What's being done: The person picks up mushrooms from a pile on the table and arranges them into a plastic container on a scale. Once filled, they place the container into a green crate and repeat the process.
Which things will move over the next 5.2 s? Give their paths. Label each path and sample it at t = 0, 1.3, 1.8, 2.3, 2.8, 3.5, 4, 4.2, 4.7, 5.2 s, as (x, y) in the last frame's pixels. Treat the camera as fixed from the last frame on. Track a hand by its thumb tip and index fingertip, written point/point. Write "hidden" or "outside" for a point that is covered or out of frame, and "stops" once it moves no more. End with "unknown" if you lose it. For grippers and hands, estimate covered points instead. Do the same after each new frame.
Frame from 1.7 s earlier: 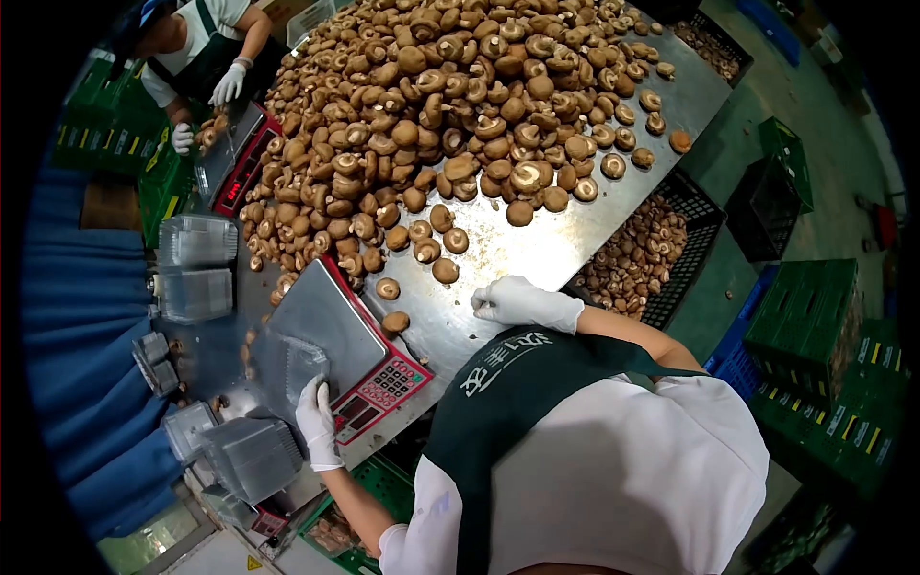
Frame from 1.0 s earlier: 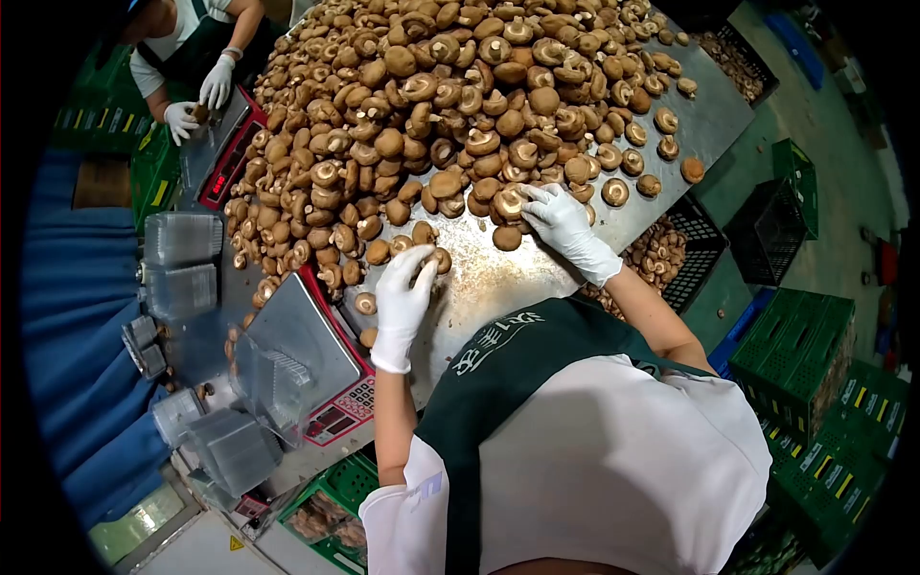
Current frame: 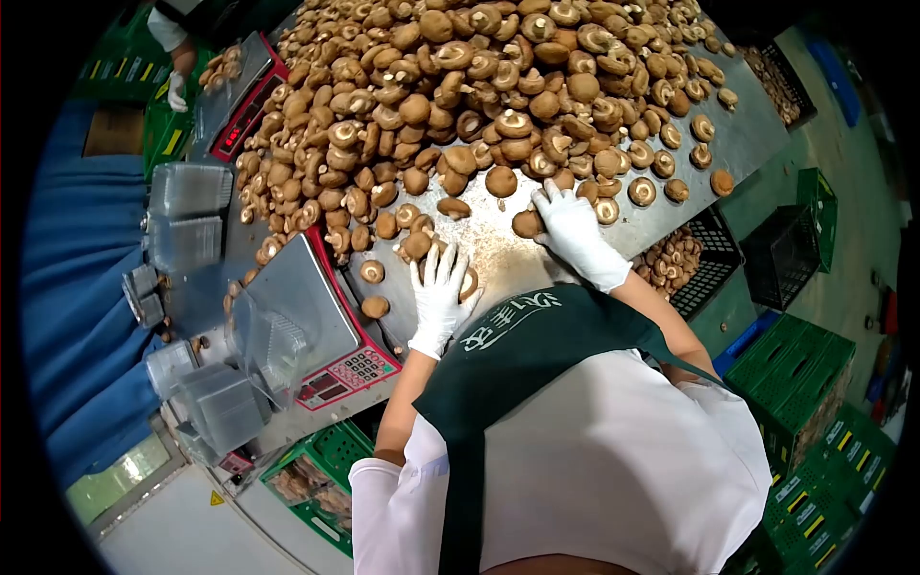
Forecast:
brown mushroom: hidden (447, 242) (439, 256) (415, 286) (408, 282) (404, 271) (484, 249) (495, 228) (508, 213) (551, 213)
brown mushroom: hidden hidden hidden hidden hidden hidden (445, 220) (444, 222) (440, 220) (519, 237)
left hand: (478, 290)/(465, 257) (434, 295)/(386, 271) (459, 268)/(428, 230) (435, 289)/(404, 272) (430, 285)/(395, 270) (435, 273)/(393, 256) (503, 294)/(476, 228) (464, 240)/(443, 194) (440, 228)/(432, 201) (445, 238)/(445, 220)
right hand: (543, 238)/(538, 192) (472, 222)/(459, 193) (483, 230)/(469, 197) (453, 215)/(448, 193) (443, 207)/(440, 176) (469, 230)/(442, 208) (502, 246)/(476, 255) (511, 221)/(484, 224) (521, 206)/(484, 200) (541, 256)/(535, 218)

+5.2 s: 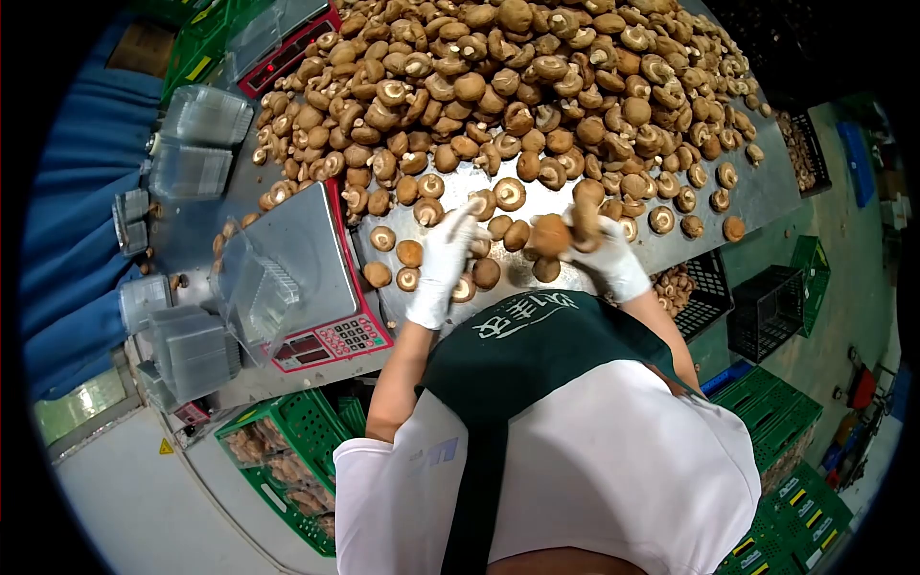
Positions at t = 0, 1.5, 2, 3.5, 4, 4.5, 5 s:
brown mushroom: hidden hidden hidden (531, 141) (531, 141) (531, 141) (509, 158)
left hand: (476, 219)/(478, 201) (463, 245)/(465, 223) (486, 221)/(488, 195) (521, 198)/(512, 165) (500, 200)/(492, 180) (457, 228)/(448, 188) (415, 238)/(398, 212)
right hand: (562, 258)/(564, 220) (572, 196)/(560, 180) (659, 277)/(666, 273) (576, 185)/(570, 171) (569, 180)/(570, 157) (465, 232)/(456, 199) (510, 170)/(505, 141)

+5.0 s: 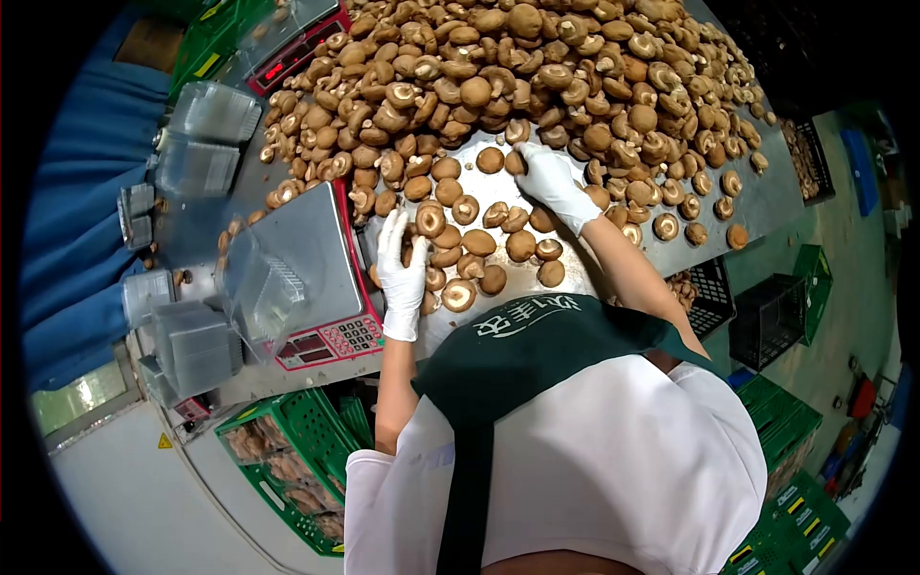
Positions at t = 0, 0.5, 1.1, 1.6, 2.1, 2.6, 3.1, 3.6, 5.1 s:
brown mushroom: (516, 162) (527, 170) (502, 196) hidden hidden hidden hidden hidden hidden
left hand: (422, 240)/(405, 214) (455, 289)/(421, 257) (442, 264)/(416, 237) (446, 312)/(406, 281) (467, 313)/(421, 259) (461, 309)/(423, 261) (458, 310)/(445, 286) (461, 302)/(448, 281) (461, 314)/(419, 263)
right hand: (516, 175)/(513, 145) (544, 156)/(520, 158) (506, 189)/(501, 187) (670, 278)/(672, 264) (542, 289)/(535, 227) (510, 262)/(497, 203) (490, 283)/(488, 275) (490, 294)/(485, 273) (543, 288)/(541, 228)

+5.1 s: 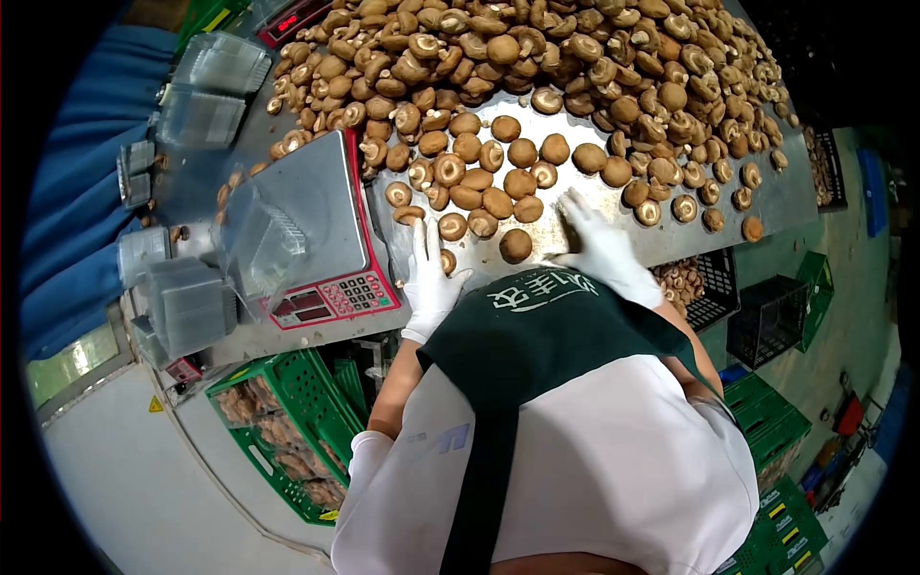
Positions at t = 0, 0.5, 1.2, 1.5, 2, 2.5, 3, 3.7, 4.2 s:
handful of brown mushrooms: (479, 216) (476, 199) (484, 219) (406, 207) (245, 262) (236, 270) (250, 261) (252, 265) (239, 273)
left hand: (470, 277)/(430, 221) (485, 235)/(442, 163) (490, 258)/(462, 193) (433, 248)/(383, 185) (269, 292)/(226, 253) (212, 297)/(196, 281) (254, 254)/(230, 231) (211, 267)/(206, 260) (220, 296)/(211, 278)
right hand: (559, 257)/(562, 193) (509, 210)/(488, 158) (503, 235)/(489, 185) (439, 224)/(415, 168) (266, 264)/(240, 232) (345, 201)/(342, 169) (438, 187)/(438, 143) (335, 210)/(327, 185) (239, 268)/(241, 249)

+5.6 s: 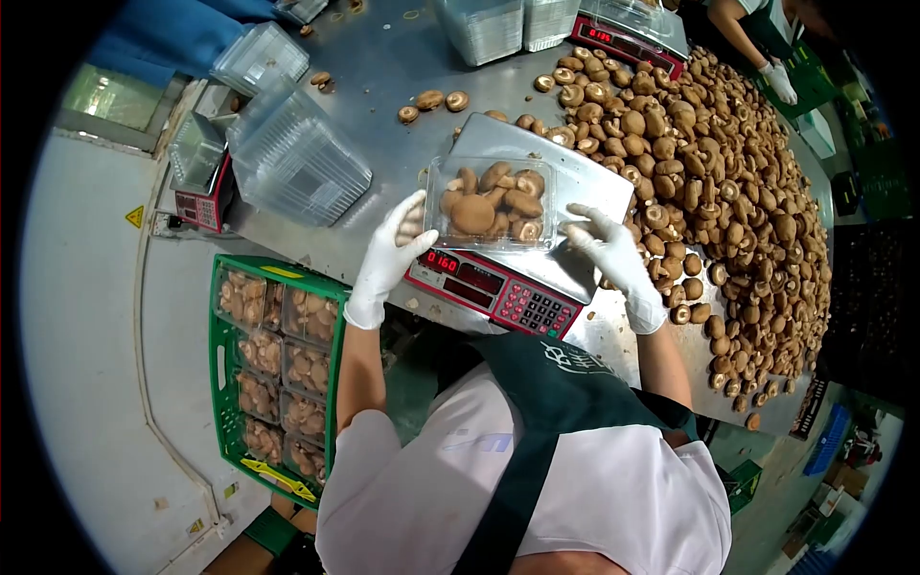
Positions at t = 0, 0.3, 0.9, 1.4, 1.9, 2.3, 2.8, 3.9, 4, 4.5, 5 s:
clear plastic clamshell container: (490, 204) (494, 202) (503, 203) (504, 206) (486, 305) (440, 338) (338, 371) hidden hidden hidden hidden
clear plastic clamshell container: hidden hidden hidden hidden hidden hidden hidden (291, 148) (294, 150) (275, 82) (505, 194)
handful of brown mushrooms: (490, 204) (494, 202) (503, 203) (504, 206) (486, 301) (438, 335) (338, 371) hidden hidden hidden hidden
left hand: (435, 235)/(423, 200) (436, 235)/(437, 229) (361, 195)/(366, 189) (452, 198)/(442, 195) (432, 300)/(407, 295) (372, 351)/(331, 308) (297, 394)/(301, 368) (300, 156)/(299, 130) (303, 156)/(298, 137) (313, 101)/(310, 91) (532, 263)/(529, 244)
right hand: (568, 229)/(569, 210) (549, 234)/(551, 232) (606, 229)/(600, 225) (574, 213)/(577, 213) (535, 279)/(551, 271) (486, 285)/(481, 276) (402, 365)/(390, 354) (504, 339)/(507, 332) (525, 342)/(529, 336) (584, 369)/(582, 362) (630, 375)/(627, 374)

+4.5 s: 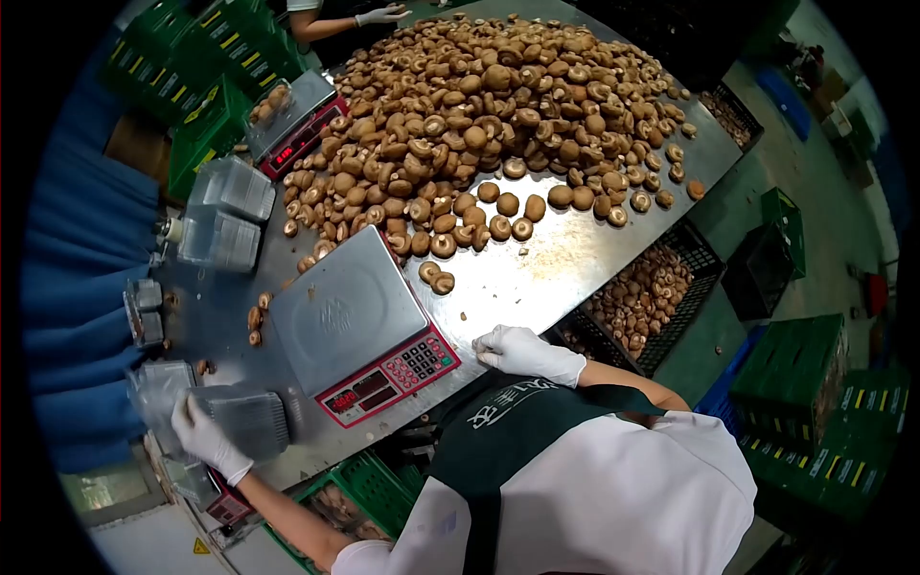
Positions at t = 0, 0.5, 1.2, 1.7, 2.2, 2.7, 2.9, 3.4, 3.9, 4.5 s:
clear plastic clamshell container: (170, 405) (320, 329) (327, 334) stops
handful of brown mushrooms: (463, 233) (463, 233) (463, 233) (469, 231) (458, 231) (454, 237) (454, 238) (466, 241) (460, 251) (480, 258)
left hand: (188, 401)/(182, 397) (367, 348)/(356, 340) (483, 259)/(430, 230) (482, 258)/(447, 234) (472, 254)/(432, 226) (464, 266)/(434, 220) (459, 266)/(432, 222) (480, 252)/(451, 210) (462, 276)/(447, 232) (487, 280)/(451, 239)
right hand: (483, 358)/(480, 354) (523, 318)/(523, 318) (527, 233)/(523, 190) (518, 232)/(510, 192) (495, 235)/(483, 199) (491, 245)/(484, 203) (494, 248)/(485, 206) (489, 256)/(482, 213) (490, 266)/(484, 229) (501, 272)/(493, 242)

